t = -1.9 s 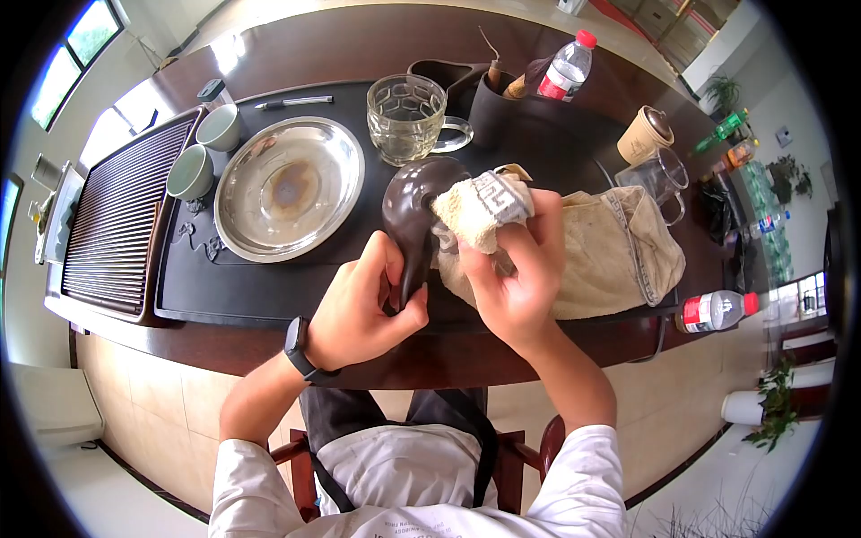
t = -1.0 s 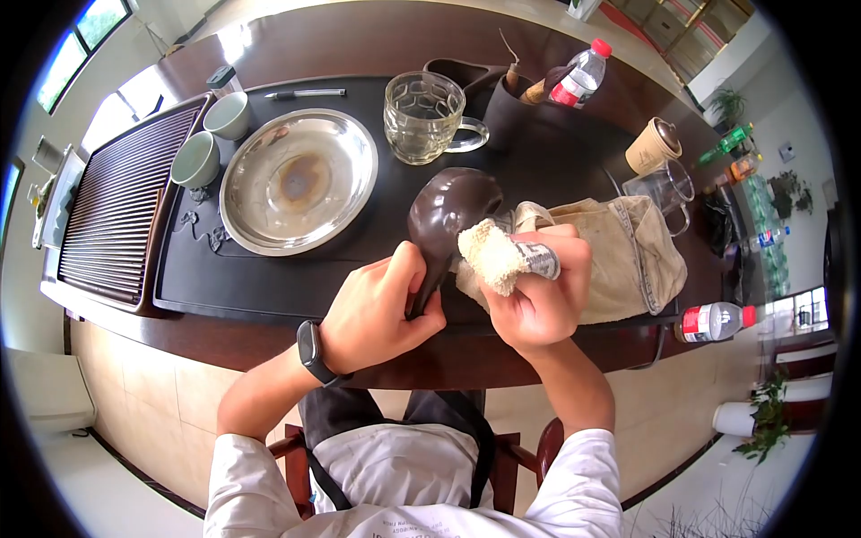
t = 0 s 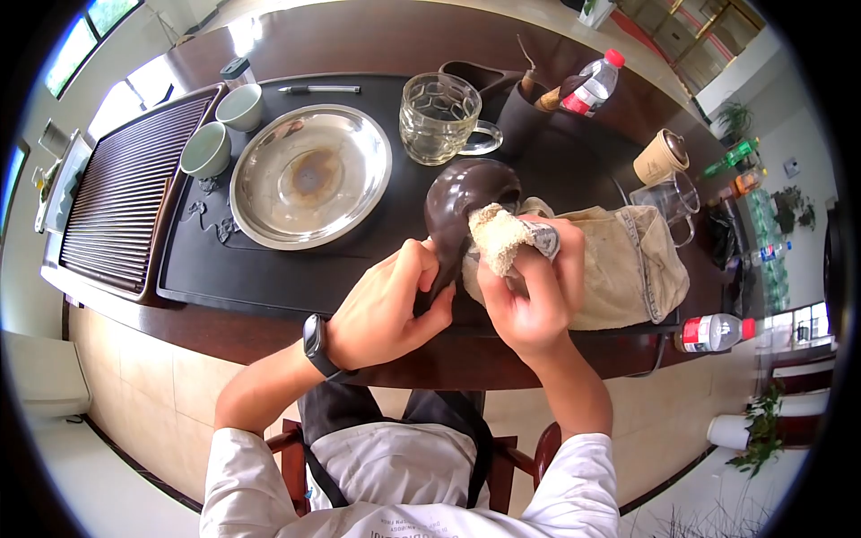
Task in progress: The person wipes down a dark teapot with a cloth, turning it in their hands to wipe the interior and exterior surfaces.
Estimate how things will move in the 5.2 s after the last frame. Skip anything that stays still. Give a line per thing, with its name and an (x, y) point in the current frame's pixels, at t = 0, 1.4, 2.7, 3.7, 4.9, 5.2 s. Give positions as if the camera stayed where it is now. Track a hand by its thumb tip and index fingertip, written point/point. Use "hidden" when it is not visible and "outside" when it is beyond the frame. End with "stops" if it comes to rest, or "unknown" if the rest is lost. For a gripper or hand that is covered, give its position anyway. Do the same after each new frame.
dark brown clay teapot: (464, 202) (459, 208) (442, 176) (443, 184) (482, 196) (502, 182)
beige cloth with grey patterned border: (504, 237) (500, 235) (527, 221) (564, 215) (562, 220) (576, 207)
left hand: (447, 297)/(421, 281) (445, 300)/(424, 283) (418, 273)/(384, 254) (442, 279)/(403, 268) (471, 295)/(447, 281) (475, 262)/(436, 193)
right hand: (491, 254)/(500, 236) (492, 256)/(499, 242) (527, 225)/(535, 202) (536, 269)/(602, 205) (494, 263)/(537, 192) (518, 243)/(561, 180)

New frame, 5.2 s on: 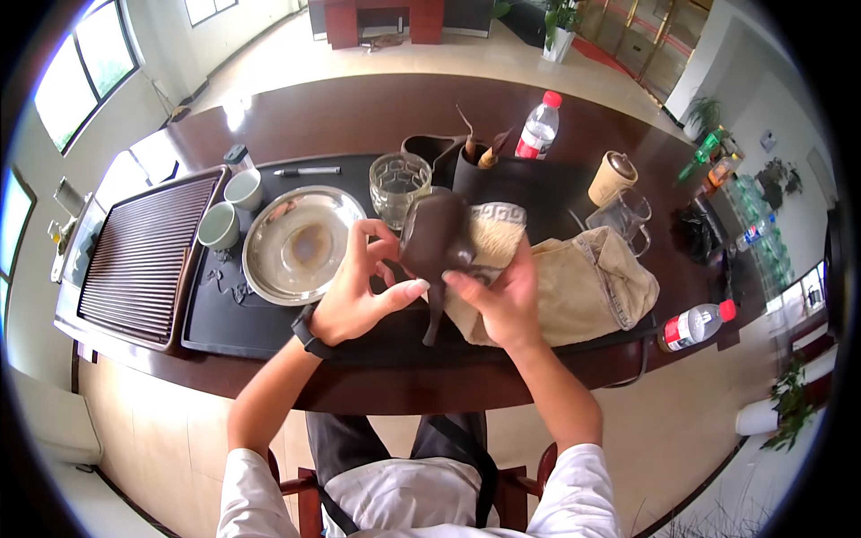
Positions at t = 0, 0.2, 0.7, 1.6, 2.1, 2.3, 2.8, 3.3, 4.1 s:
dark brown clay teapot: (436, 235) (414, 249) (400, 260) (386, 259) (385, 258) (383, 249) (379, 241) (392, 254) (397, 257)
beige cloth with grey patterned border: (494, 242) (470, 258) (459, 256) (465, 265) (456, 277) (467, 253) (464, 248) (468, 258) (470, 264)
left hand: (424, 295)/(394, 251) (417, 297)/(384, 212) (412, 306)/(379, 218) (407, 292)/(374, 214) (408, 293)/(373, 218) (405, 288)/(362, 209) (404, 289)/(344, 206) (414, 303)/(361, 218) (417, 304)/(365, 221)
right hand: (452, 276)/(480, 225) (436, 296)/(454, 236) (441, 288)/(445, 238) (431, 304)/(447, 259) (435, 295)/(438, 268) (445, 284)/(466, 246) (436, 302)/(473, 237) (437, 310)/(466, 250) (436, 310)/(467, 258)

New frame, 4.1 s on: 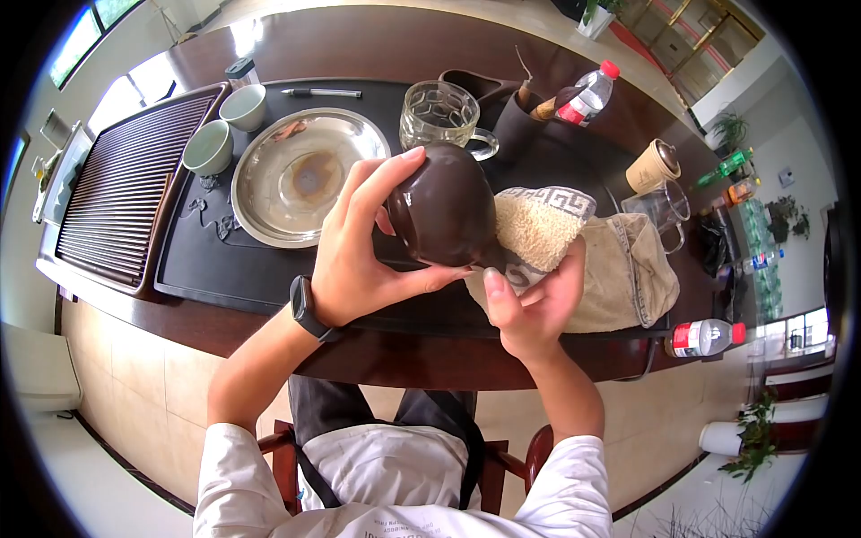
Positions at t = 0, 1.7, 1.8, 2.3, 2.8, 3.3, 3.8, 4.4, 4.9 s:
dark brown clay teapot: (444, 206) (446, 210) (446, 211) (430, 213) (412, 222) (414, 229) (427, 235) (436, 251) (438, 252)
beige cloth with grey patterned border: (537, 231) hidden (539, 235) (544, 208) (492, 239) (473, 230) (490, 217) (492, 243) (494, 248)
left hand: (456, 269)/(412, 150) (454, 276)/(418, 154) (456, 277)/(418, 154) (453, 303)/(399, 145) (364, 196)/(431, 171) (410, 234)/(423, 183) (439, 268)/(424, 200) (436, 269)/(447, 219) (433, 274)/(454, 222)

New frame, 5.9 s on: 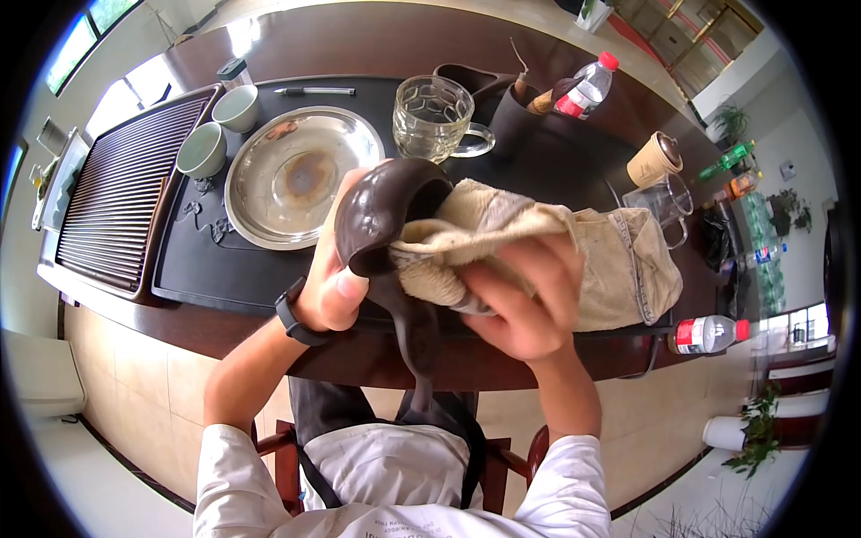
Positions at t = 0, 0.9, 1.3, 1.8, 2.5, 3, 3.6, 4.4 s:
dark brown clay teapot: (387, 222) (411, 201) (436, 221) (437, 227) (451, 256) (455, 251) (448, 240) (385, 223)
beige cloth with grey patterned border: (471, 235) (561, 216) (511, 221) (501, 219) (501, 226) (510, 222) (505, 228) (530, 232)
left hand: (357, 279)/(396, 171) (421, 258)/(400, 147) (453, 302)/(411, 153) (454, 323)/(409, 158) (457, 341)/(444, 181) (450, 339)/(440, 180) (446, 332)/(427, 169) (350, 268)/(371, 161)
right hand: (459, 289)/(469, 268) (555, 302)/(583, 224) (447, 320)/(486, 213) (441, 310)/(459, 233) (431, 341)/(473, 283) (431, 337)/(473, 292) (456, 323)/(474, 279) (593, 230)/(555, 224)

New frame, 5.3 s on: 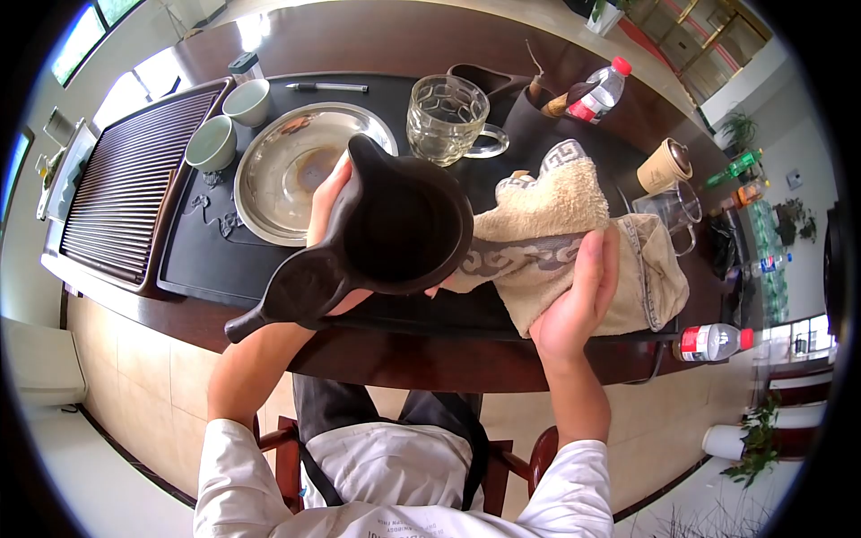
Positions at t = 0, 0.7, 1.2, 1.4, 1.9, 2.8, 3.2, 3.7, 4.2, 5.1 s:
dark brown clay teapot: (397, 226) (408, 219) (419, 231) (429, 232) (437, 231) (434, 233) (432, 237) (435, 239) (407, 218) (448, 265)
beige cloth with grey patterned border: (541, 231) (528, 241) (479, 253) (485, 250) (493, 242) (480, 244) (482, 249) (484, 257) (526, 223) (502, 230)
left hand: (343, 147)/(438, 177) (349, 150)/(451, 194) (393, 186)/(440, 180) (409, 204)/(440, 182) (439, 235)/(442, 187) (416, 219)/(440, 179) (416, 227)/(440, 181) (420, 214)/(453, 191) (350, 161)/(443, 190) (446, 272)/(452, 216)
right hand: (593, 240)/(570, 211) (512, 305)/(511, 254) (469, 314)/(470, 263) (459, 308)/(479, 255) (466, 298)/(473, 246) (434, 335)/(464, 242) (441, 335)/(470, 241) (454, 300)/(479, 252) (589, 221)/(582, 186) (461, 265)/(485, 209)

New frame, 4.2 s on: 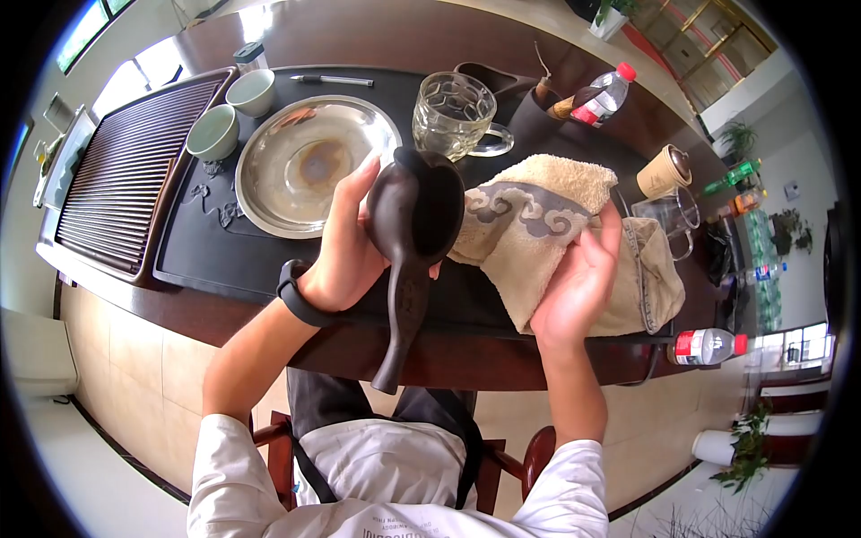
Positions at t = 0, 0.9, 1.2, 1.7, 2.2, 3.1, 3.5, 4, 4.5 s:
dark brown clay teapot: (414, 213) (456, 260) (468, 268) (472, 266) (441, 240) (464, 270) (437, 247) (435, 243) (444, 252)
beige cloth with grey patterned border: (531, 222) (508, 228) (514, 232) (520, 216) (548, 222) (509, 226) (545, 214) (535, 221) (530, 229)
left hand: (360, 153)/(451, 186) (455, 267)/(460, 212) (470, 298)/(469, 217) (469, 333)/(481, 196) (392, 175)/(463, 191) (471, 294)/(469, 235) (385, 168)/(463, 190) (361, 170)/(466, 209) (409, 196)/(479, 204)
right hand: (594, 222)/(587, 188) (466, 262)/(491, 207) (477, 257)/(501, 219) (488, 254)/(522, 204) (502, 294)/(519, 245) (490, 263)/(518, 210) (513, 280)/(530, 244) (495, 307)/(510, 265) (472, 304)/(541, 205)

